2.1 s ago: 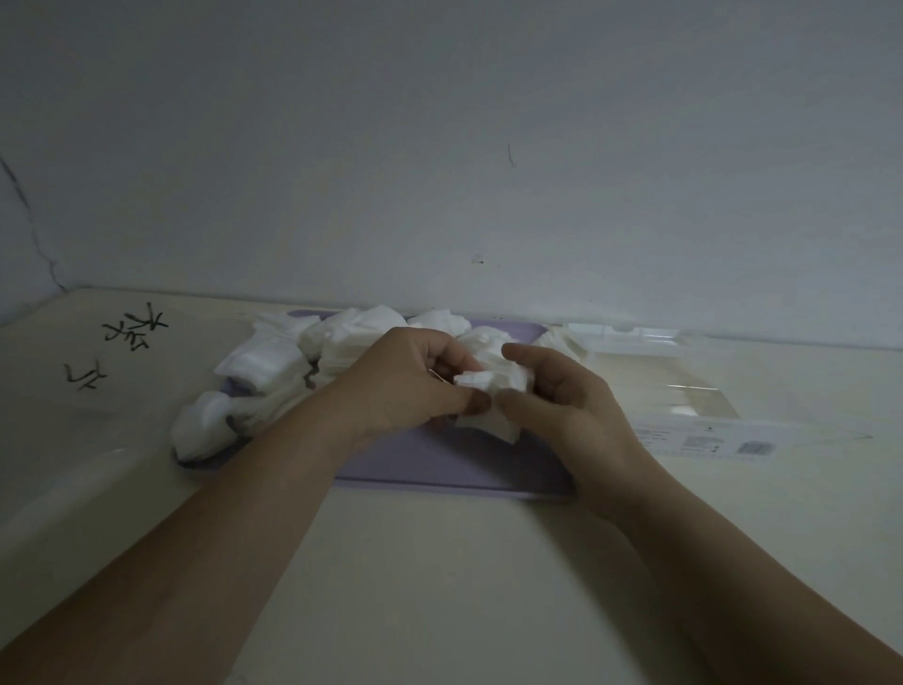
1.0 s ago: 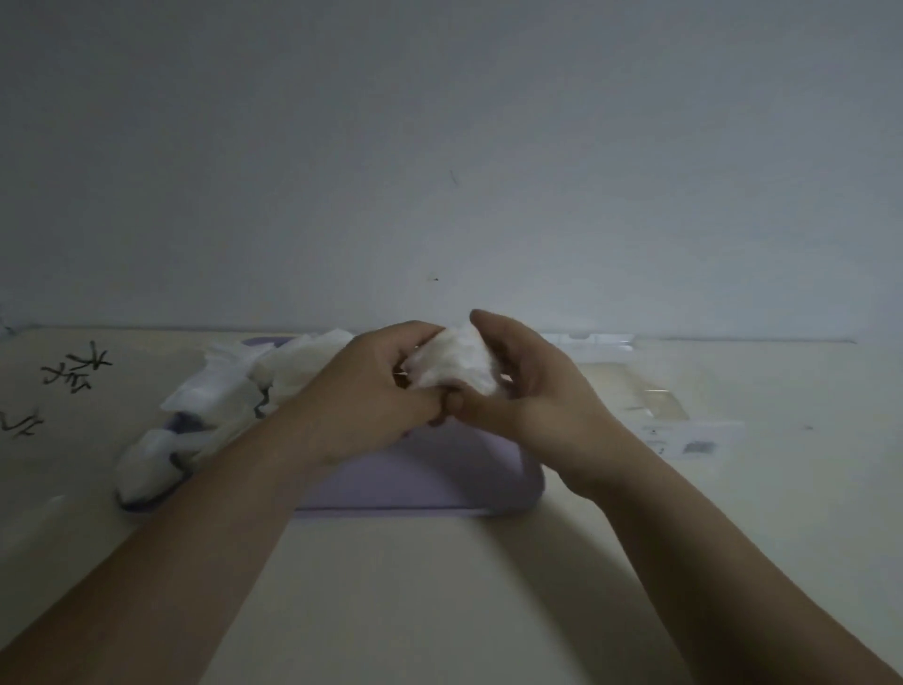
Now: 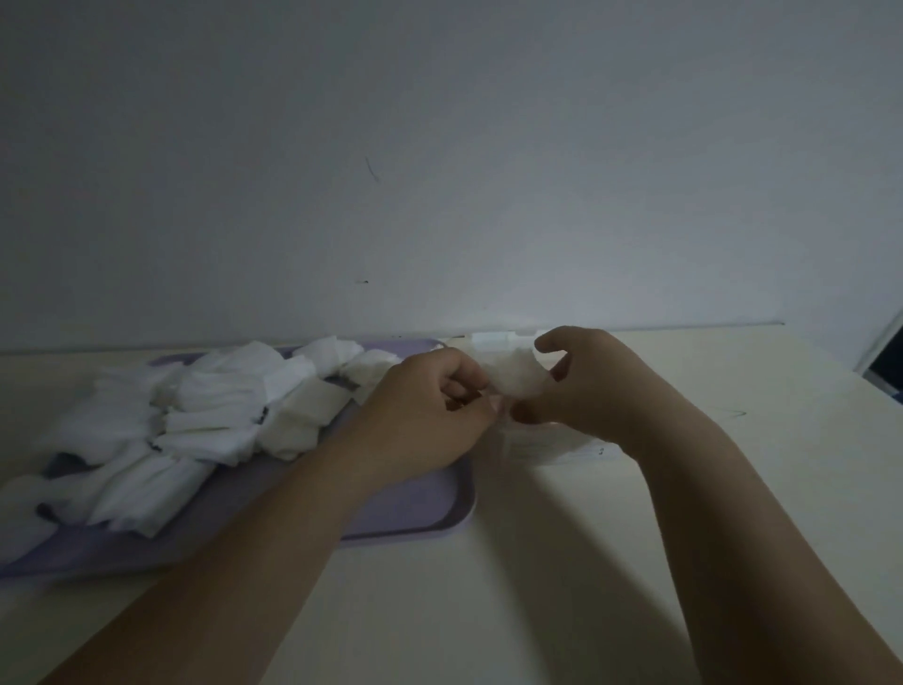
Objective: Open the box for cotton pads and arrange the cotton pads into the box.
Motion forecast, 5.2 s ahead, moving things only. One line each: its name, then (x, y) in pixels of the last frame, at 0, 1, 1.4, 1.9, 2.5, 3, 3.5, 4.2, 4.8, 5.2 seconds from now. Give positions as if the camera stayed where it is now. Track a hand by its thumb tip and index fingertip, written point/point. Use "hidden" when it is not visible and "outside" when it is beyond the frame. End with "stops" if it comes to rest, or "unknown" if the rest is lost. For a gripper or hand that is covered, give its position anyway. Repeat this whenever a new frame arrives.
stack of white cotton pads: hidden hidden hidden hidden hidden (361, 440) (312, 404) (352, 436) (353, 414) (353, 406)
left hand: (502, 401)/(490, 390) (501, 407)/(481, 401) (502, 407)/(479, 411) (399, 341)/(405, 339) (392, 425)/(399, 408) (337, 430)/(327, 395) (301, 420)/(296, 398) (340, 456)/(351, 417) (344, 426)/(334, 387) (345, 424)/(327, 384)
right hand: (503, 415)/(531, 343) (499, 406)/(524, 351) (555, 411)/(566, 396) (556, 336)/(551, 323) (388, 435)/(398, 353) (398, 462)/(395, 412) (382, 443)/(391, 375) (393, 408)/(432, 339) (381, 423)/(357, 401) (381, 416)/(366, 387)

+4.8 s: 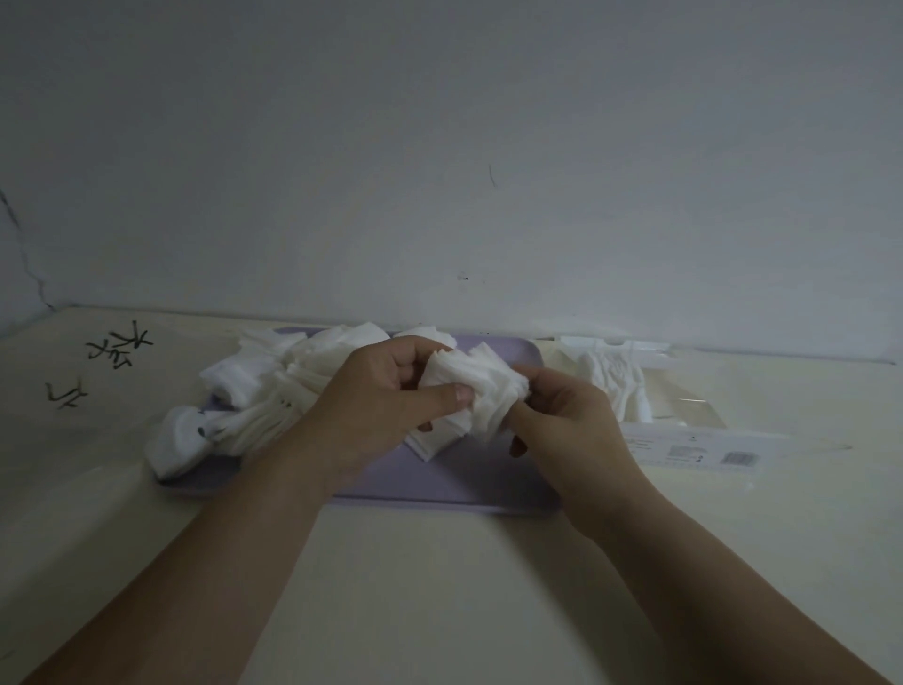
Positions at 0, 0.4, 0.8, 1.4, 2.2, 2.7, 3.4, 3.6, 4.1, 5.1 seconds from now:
stack of white cotton pads: (474, 390) (474, 383) (480, 379) (483, 402) (487, 430) (469, 409) (507, 387) (507, 388) (487, 398) (482, 404)
left hand: (466, 400)/(460, 364) (472, 397)/(452, 361) (453, 377)/(437, 368) (478, 424)/(467, 353) (503, 470)/(500, 414) (472, 438)/(472, 400) (456, 439)/(435, 431) (452, 391)/(440, 376) (457, 401)/(462, 370) (387, 407)/(386, 400)
right hand: (497, 401)/(480, 379) (497, 396)/(486, 367) (514, 385)/(499, 367) (516, 430)/(485, 382) (500, 384)/(502, 356) (497, 429)/(486, 361) (505, 394)/(505, 383) (498, 393)/(506, 380) (481, 405)/(487, 389) (472, 411)/(491, 395)

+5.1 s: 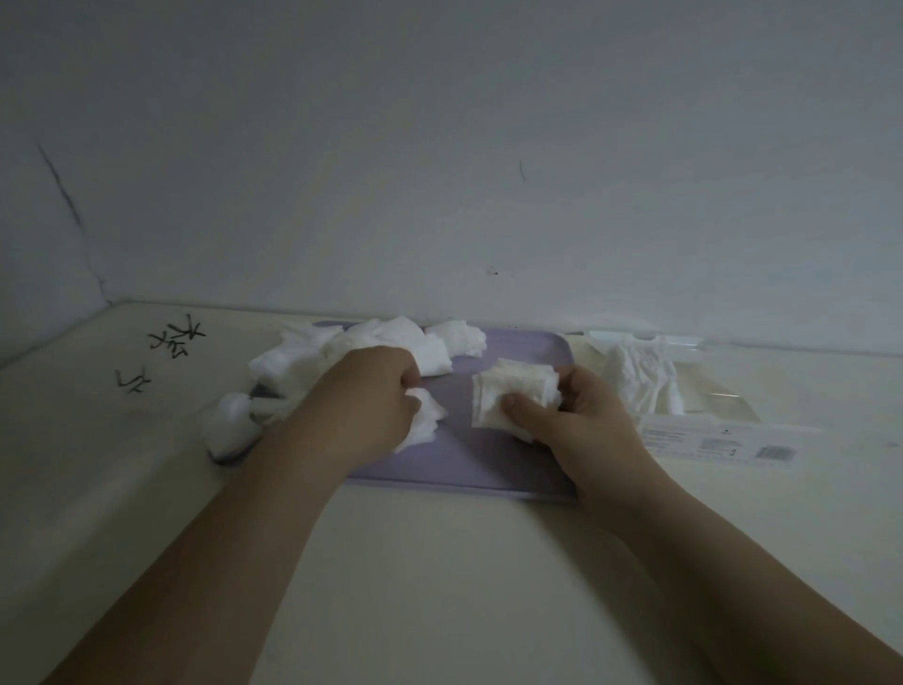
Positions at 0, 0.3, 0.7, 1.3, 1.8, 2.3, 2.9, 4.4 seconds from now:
stack of white cotton pads: (514, 395) (519, 394) (539, 377) (508, 395) (509, 396) (501, 394) (495, 412) (754, 325)
left hand: (421, 397)/(420, 391) (466, 424)/(461, 438) (466, 442)/(470, 420) (482, 407)/(470, 390) (477, 403)/(483, 388) (479, 401)/(472, 367) (496, 461)/(484, 389) (656, 358)/(638, 312)
right hand: (504, 402)/(522, 387) (510, 394)/(533, 382) (531, 379)/(548, 369) (505, 404)/(506, 388) (518, 388)/(524, 382) (516, 385)/(511, 385) (501, 461)/(492, 382) (747, 323)/(763, 351)

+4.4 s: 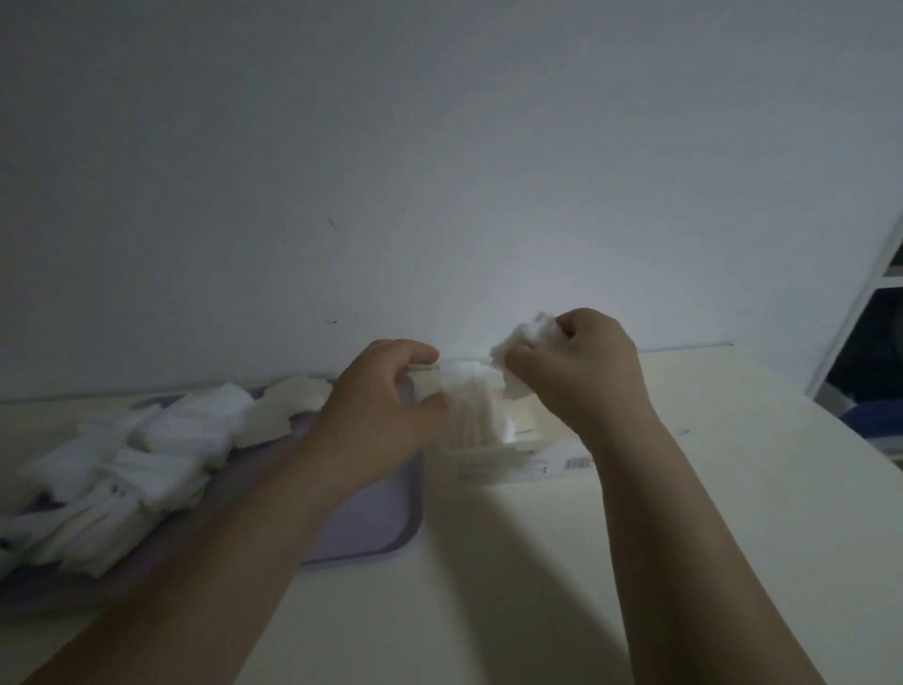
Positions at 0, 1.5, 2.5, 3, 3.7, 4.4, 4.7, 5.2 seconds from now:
stack of white cotton pads: (528, 350) (466, 430) (510, 404) stops
stack of white cotton pads: outside outside (97, 514) (151, 494) (118, 491) (113, 480) (168, 475) (215, 477)
loose pile of white cotton pads: (148, 463) (148, 463) (179, 438) (255, 429) (274, 402) stops
left hand: (451, 395)/(436, 351) (417, 410)/(422, 377) (163, 503)/(190, 445) (161, 453)/(181, 411) (163, 486)/(135, 483) (106, 456)/(115, 453) (150, 482)/(172, 447) (199, 479)/(205, 461)
right hand: (522, 350)/(543, 373) (474, 385)/(467, 328) (168, 518)/(139, 436) (262, 457)/(267, 383) (154, 510)/(216, 481) (239, 524)/(216, 470) (281, 506)/(267, 491) (321, 539)/(319, 487)

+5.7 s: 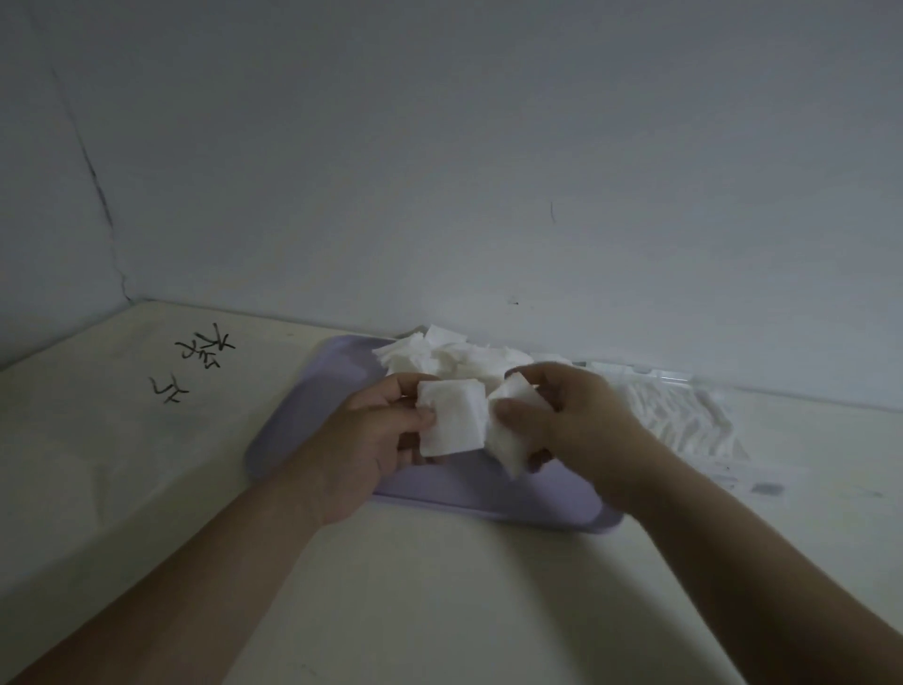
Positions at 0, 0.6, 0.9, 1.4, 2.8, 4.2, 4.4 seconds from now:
stack of white cotton pads: (453, 417) (489, 450) (496, 452) (487, 464) (552, 410) (567, 411) (563, 411)
left hand: (432, 419)/(447, 392) (465, 456)/(464, 434) (469, 463)/(470, 439) (475, 421)/(479, 441) (532, 386)/(541, 410) (510, 453)/(511, 406) (513, 468)/(513, 425)
right hand: (502, 406)/(505, 393) (517, 488)/(494, 416) (492, 468)/(488, 413) (477, 443)/(480, 398) (573, 391)/(558, 372) (567, 399)/(553, 395) (567, 399)/(551, 393)

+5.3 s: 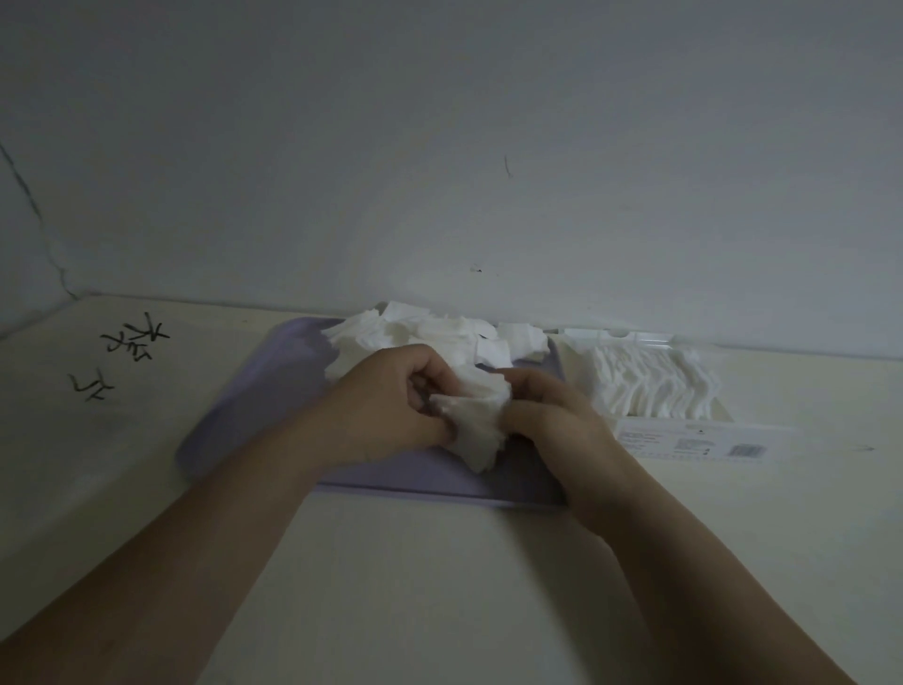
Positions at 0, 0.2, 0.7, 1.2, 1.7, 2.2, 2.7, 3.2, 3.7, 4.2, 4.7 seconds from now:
stack of white cotton pads: (477, 415) (474, 421) (481, 430) (477, 428) (475, 415) (464, 415) (491, 375) (569, 365) (609, 354) (759, 333) (753, 341)
left hand: (452, 435)/(457, 397) (445, 422)/(452, 389) (470, 437)/(463, 411) (454, 422)/(438, 415) (472, 456)/(478, 393) (481, 457)/(485, 406) (495, 407)/(489, 368) (578, 437)/(543, 290) (607, 370)/(592, 346) (717, 387)/(715, 370) (731, 401)/(725, 409)
right hand: (499, 426)/(478, 396) (475, 395)/(484, 390) (492, 402)/(478, 375) (504, 399)/(482, 388) (483, 450)/(476, 369) (482, 383)/(477, 360) (523, 402)/(500, 333) (582, 353)/(568, 371) (605, 343)/(581, 350) (759, 316)/(772, 338) (750, 335)/(756, 340)

